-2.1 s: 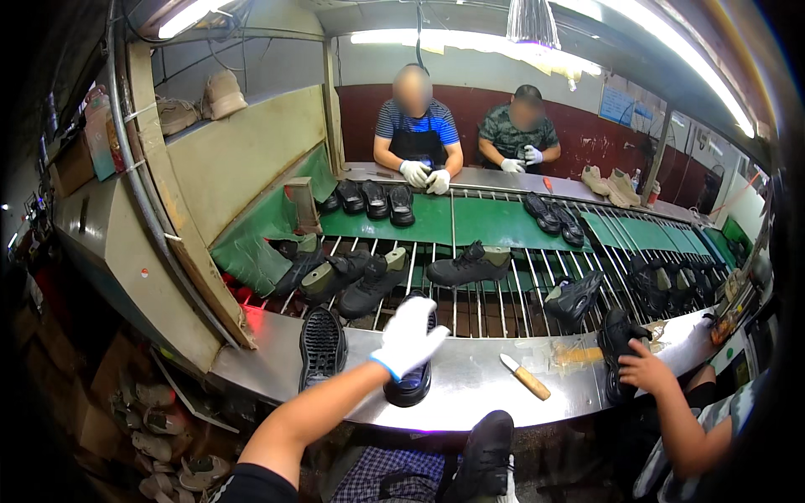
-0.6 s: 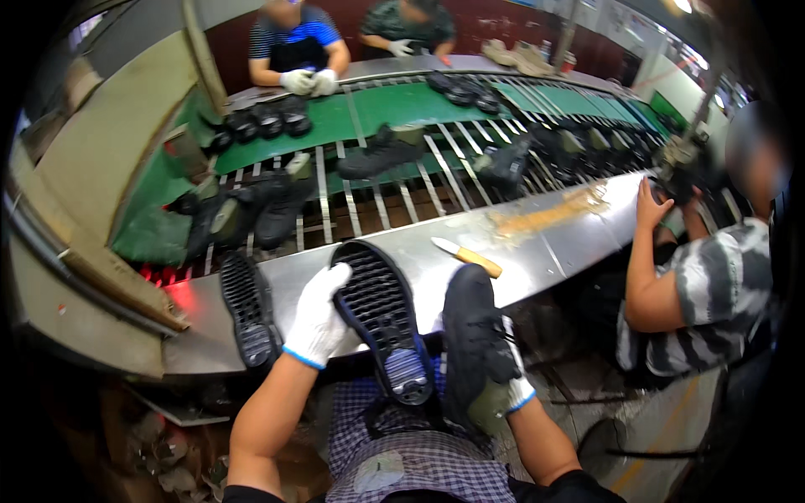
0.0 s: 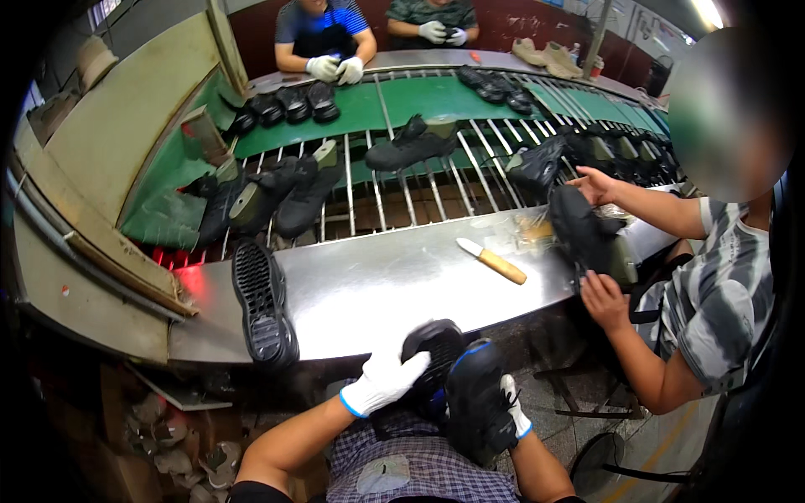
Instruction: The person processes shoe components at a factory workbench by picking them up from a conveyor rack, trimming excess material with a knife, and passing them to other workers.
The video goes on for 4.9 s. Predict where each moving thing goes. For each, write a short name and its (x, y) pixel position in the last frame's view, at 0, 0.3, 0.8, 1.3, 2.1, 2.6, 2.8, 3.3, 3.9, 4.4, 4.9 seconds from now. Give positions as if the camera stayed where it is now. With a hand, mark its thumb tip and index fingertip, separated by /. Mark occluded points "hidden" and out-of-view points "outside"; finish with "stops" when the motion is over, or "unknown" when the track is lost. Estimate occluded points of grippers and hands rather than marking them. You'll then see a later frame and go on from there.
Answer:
black rubber shoe sole: (430, 358) (434, 367) (434, 361) (395, 325) (355, 370) (342, 379) (342, 380) (373, 364) (432, 352) (443, 355) (442, 353)
black shoe upper on a last: (478, 402) (463, 407) (454, 408) (400, 383) (363, 426) (354, 431) (351, 430) (375, 426) (435, 404) (420, 427) (423, 420)
left hand: (429, 359)/(427, 325) (448, 402)/(449, 338) (441, 406)/(442, 343) (390, 360)/(377, 311) (324, 373)/(338, 354) (308, 368)/(332, 358) (304, 367)/(324, 357) (363, 343)/(383, 343) (400, 403)/(392, 378) (418, 349)/(419, 341) (411, 394)/(410, 359)
right hand: (499, 372)/(463, 373) (480, 387)/(446, 387) (475, 390)/(441, 383) (412, 390)/(417, 364) (407, 415)/(386, 365) (393, 421)/(384, 372) (393, 424)/(377, 381) (398, 423)/(388, 365) (455, 345)/(444, 319) (432, 414)/(428, 335) (448, 385)/(432, 340)

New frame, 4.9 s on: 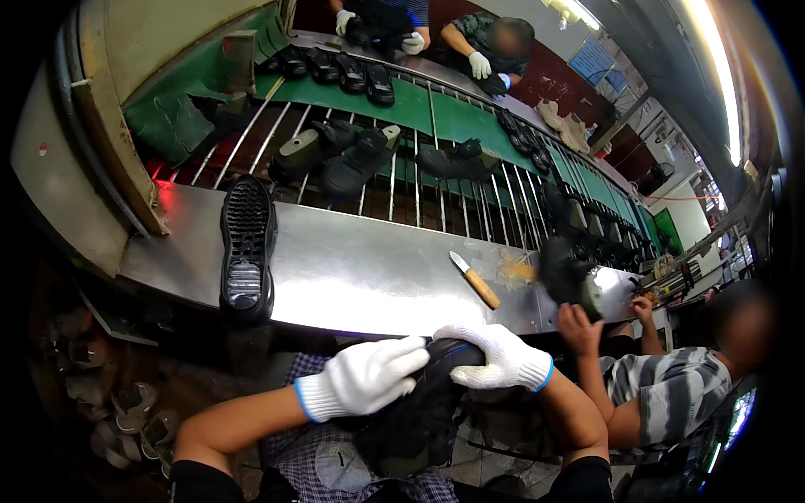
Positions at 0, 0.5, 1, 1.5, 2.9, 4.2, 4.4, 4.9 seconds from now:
black rubber shoe sole: (436, 352) (433, 360) (439, 364) (412, 364) (377, 415) (368, 414) (365, 409) (361, 400)
black shoe upper on a last: (415, 412) (410, 416) (403, 423) (396, 416) (364, 397) (364, 372) (361, 371) (355, 381)
left hand: (404, 384)/(420, 349) (416, 373)/(426, 341) (427, 382)/(432, 345) (393, 390)/(412, 346) (403, 340)/(403, 362) (365, 428)/(354, 393) (365, 422)/(348, 390) (339, 428)/(336, 364)
right hand: (450, 381)/(440, 337) (448, 406)/(441, 346) (446, 393)/(436, 346) (438, 398)/(429, 350) (377, 437)/(395, 391) (362, 441)/(382, 391) (364, 435)/(381, 385) (365, 422)/(375, 365)

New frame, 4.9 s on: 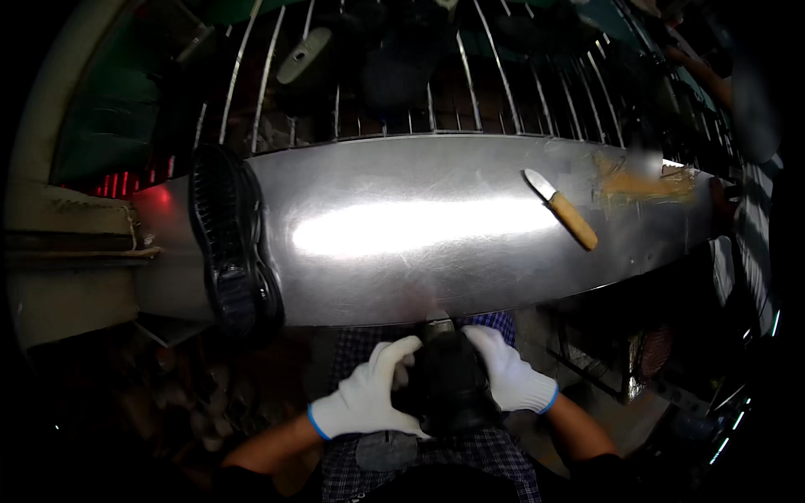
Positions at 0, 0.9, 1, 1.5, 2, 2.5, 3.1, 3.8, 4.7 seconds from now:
black rubber shoe sole: (450, 384) (550, 133) (538, 144) (501, 127) (491, 137) (485, 136) (445, 144) (498, 15) (447, 150)
black shoe upper on a last: (440, 358) (540, 180) (529, 190) (514, 178) (502, 183) (498, 182) (457, 190) (530, 84) (463, 195)
wooden-handled knife: (562, 210) (562, 210) (562, 210) (572, 145) (545, 184) (521, 189) (519, 189) (592, 128) (446, 276)
left hand: (425, 429)/(414, 345) (574, 267)/(603, 211) (577, 269)/(604, 225) (480, 199)/(484, 114) (501, 210)/(476, 120) (487, 207)/(473, 122) (442, 180)/(415, 126) (476, 68)/(428, 16) (406, 249)/(397, 139)
right hand: (456, 399)/(464, 330) (611, 175)/(609, 154) (595, 190)/(596, 170) (577, 152)/(580, 134) (560, 202)/(576, 194) (549, 208)/(556, 195) (518, 202)/(517, 182) (578, 156)/(597, 110) (441, 255)/(397, 279)

